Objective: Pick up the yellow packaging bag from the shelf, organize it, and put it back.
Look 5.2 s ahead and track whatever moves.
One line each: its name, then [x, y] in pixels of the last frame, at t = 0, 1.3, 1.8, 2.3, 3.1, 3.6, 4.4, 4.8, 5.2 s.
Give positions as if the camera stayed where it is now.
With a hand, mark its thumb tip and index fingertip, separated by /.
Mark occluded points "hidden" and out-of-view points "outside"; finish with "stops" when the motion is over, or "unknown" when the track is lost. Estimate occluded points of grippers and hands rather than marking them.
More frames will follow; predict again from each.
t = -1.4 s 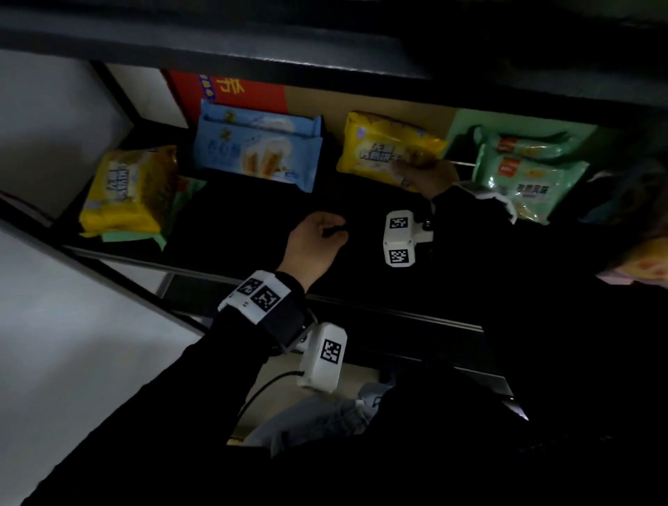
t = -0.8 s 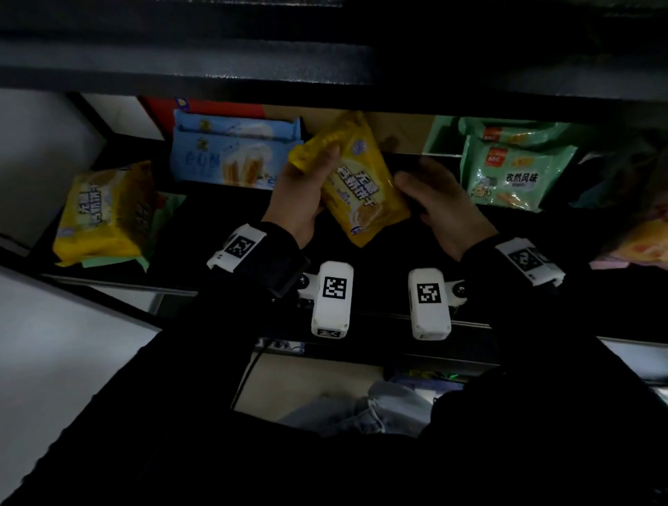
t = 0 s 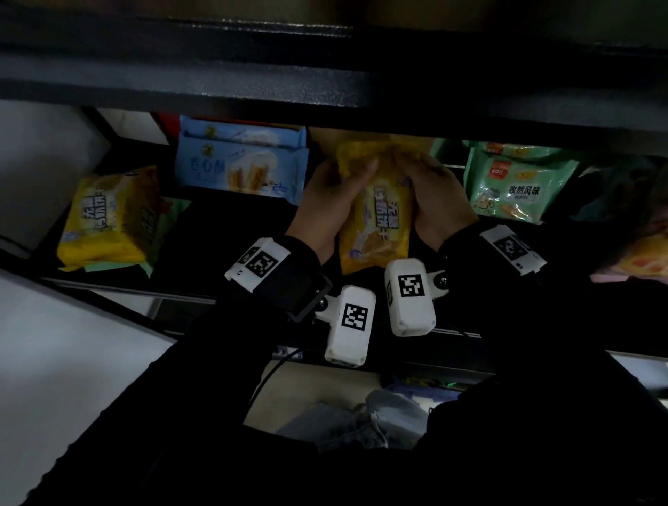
yellow biscuit pack: [377, 207] [367, 211] [373, 182] [370, 213] [378, 199] [382, 205] [356, 219] [347, 230] [377, 159]
left hand: [371, 166]/[371, 164] [377, 204]/[386, 164] [366, 199]/[364, 161] [359, 171]/[363, 162] [371, 180]/[374, 175] [338, 152]/[358, 167] [347, 224]/[353, 174] [341, 228]/[344, 192] [279, 240]/[280, 223]
right hand: [393, 154]/[382, 152] [390, 164]/[378, 180] [400, 195]/[383, 200] [394, 163]/[380, 158] [397, 168]/[381, 186] [387, 201]/[355, 217] [391, 201]/[407, 174] [361, 233]/[376, 204] [388, 166]/[405, 170]

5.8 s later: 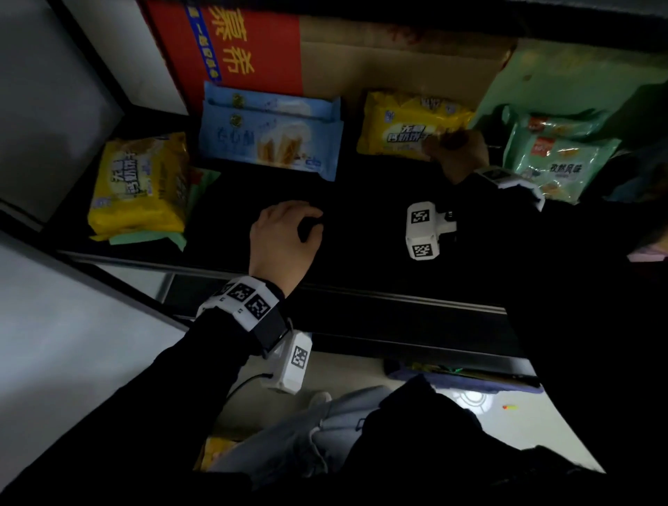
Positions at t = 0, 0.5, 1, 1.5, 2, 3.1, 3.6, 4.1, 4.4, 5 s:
yellow biscuit pack: [140, 185] [140, 185] [140, 185] [186, 152] [390, 181] [410, 184] [374, 184] [305, 191] [302, 187] [264, 199]
green snack pack: [194, 195] [194, 195] [194, 195] [194, 195] [194, 195] [194, 195] [194, 195] [194, 195] [172, 200] [101, 197]
left hand: [319, 225]/[319, 214] [294, 239]/[300, 230] [245, 257]/[253, 244] [255, 248]/[257, 235] [367, 188]/[355, 176] [386, 157]/[393, 160] [347, 130]/[358, 137] [130, 125]/[113, 114] [179, 184]/[158, 195] [140, 148]/[99, 122]
right hand: [424, 141]/[433, 149] [388, 179]/[384, 179] [115, 134]/[168, 123] [224, 123]/[227, 121] [408, 191]/[411, 184] [438, 199]/[429, 179] [410, 190]/[433, 144] [308, 181]/[304, 177] [303, 174]/[298, 174] [260, 184]/[256, 184]

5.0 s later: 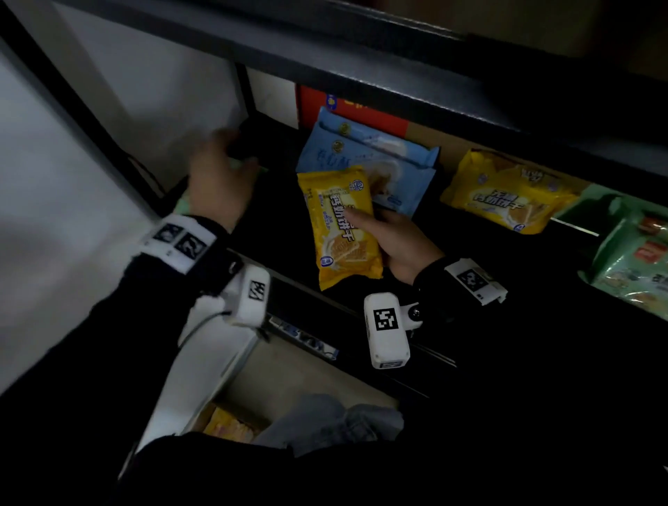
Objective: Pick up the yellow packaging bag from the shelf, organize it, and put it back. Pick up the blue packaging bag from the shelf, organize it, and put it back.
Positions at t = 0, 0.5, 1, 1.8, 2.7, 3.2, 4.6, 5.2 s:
yellow biscuit pack: [340, 225] [230, 154] [210, 174] stops
green snack pack: [214, 188] [214, 218] stops
blue wafer roll pack: [365, 169] [365, 169] [367, 172] [358, 197] [354, 234] [348, 221] [427, 258] [483, 284]
left hand: [255, 156]/[231, 129] [227, 143]/[221, 144] [234, 144]/[248, 128] [372, 232]/[363, 206] [345, 183]/[357, 174] [292, 176]/[324, 174] [339, 194]/[360, 188] [435, 233]/[429, 229]
right hand: [341, 211]/[337, 210] [337, 200]/[331, 199] [405, 193]/[411, 198] [395, 234]/[396, 221] [359, 170]/[349, 169] [372, 248]/[382, 227] [505, 269]/[520, 270] [534, 311]/[576, 291]

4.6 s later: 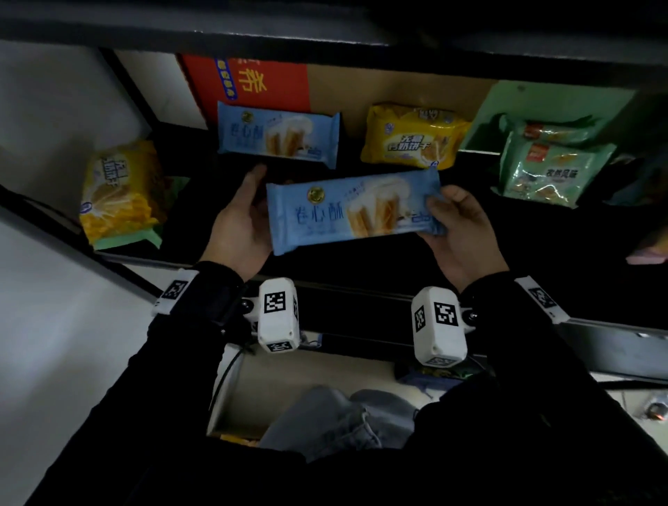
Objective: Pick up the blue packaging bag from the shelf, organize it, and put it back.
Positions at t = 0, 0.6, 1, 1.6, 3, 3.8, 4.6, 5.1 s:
blue wafer roll pack: [355, 210] [414, 221] stops
blue wafer roll pack: [279, 135] [279, 135] [277, 133] [270, 125] [300, 144] [290, 164] [291, 155] [273, 125]
left hand: [257, 174]/[277, 164] [359, 187]/[355, 187] [283, 140]/[277, 145] [267, 141]/[273, 140] [204, 104]/[271, 112] [248, 145]/[262, 138] [245, 146]/[239, 139] [222, 113]/[224, 117]
right hand: [426, 200]/[436, 196] [462, 230]/[490, 203] [393, 232]/[387, 204] [365, 198]/[380, 171] [365, 169]/[357, 146] [378, 164]/[371, 145] [366, 171]/[364, 163] [412, 205]/[404, 200]

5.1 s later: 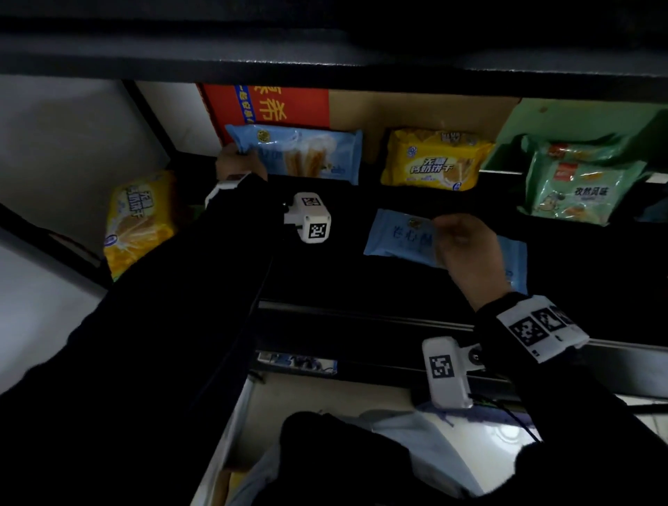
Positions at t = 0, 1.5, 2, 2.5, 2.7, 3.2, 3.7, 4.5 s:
yellow biscuit pack: [139, 219] [139, 219] [139, 219] [139, 219] [139, 219] [139, 219] [145, 220] [320, 222]
green snack pack: [156, 268] [156, 268] [156, 268] [156, 268] [156, 268] [156, 268] [156, 268] [173, 234]
blue wafer roll pack: [445, 247] [443, 245] [279, 171] [277, 172] [280, 170] [262, 168] stops
left hand: [244, 142]/[244, 145] [385, 227]/[388, 224] [241, 247]/[218, 218] [248, 267]/[252, 255] [248, 267]/[251, 255] [240, 275]/[254, 270] [100, 243]/[113, 239] [186, 226]/[152, 229]
right hand: [441, 229]/[432, 223] [487, 251]/[492, 251] [339, 186]/[345, 188] [322, 195]/[337, 180] [324, 190]/[352, 172] [299, 170]/[308, 161] [125, 220]/[158, 227] [318, 228]/[312, 224]

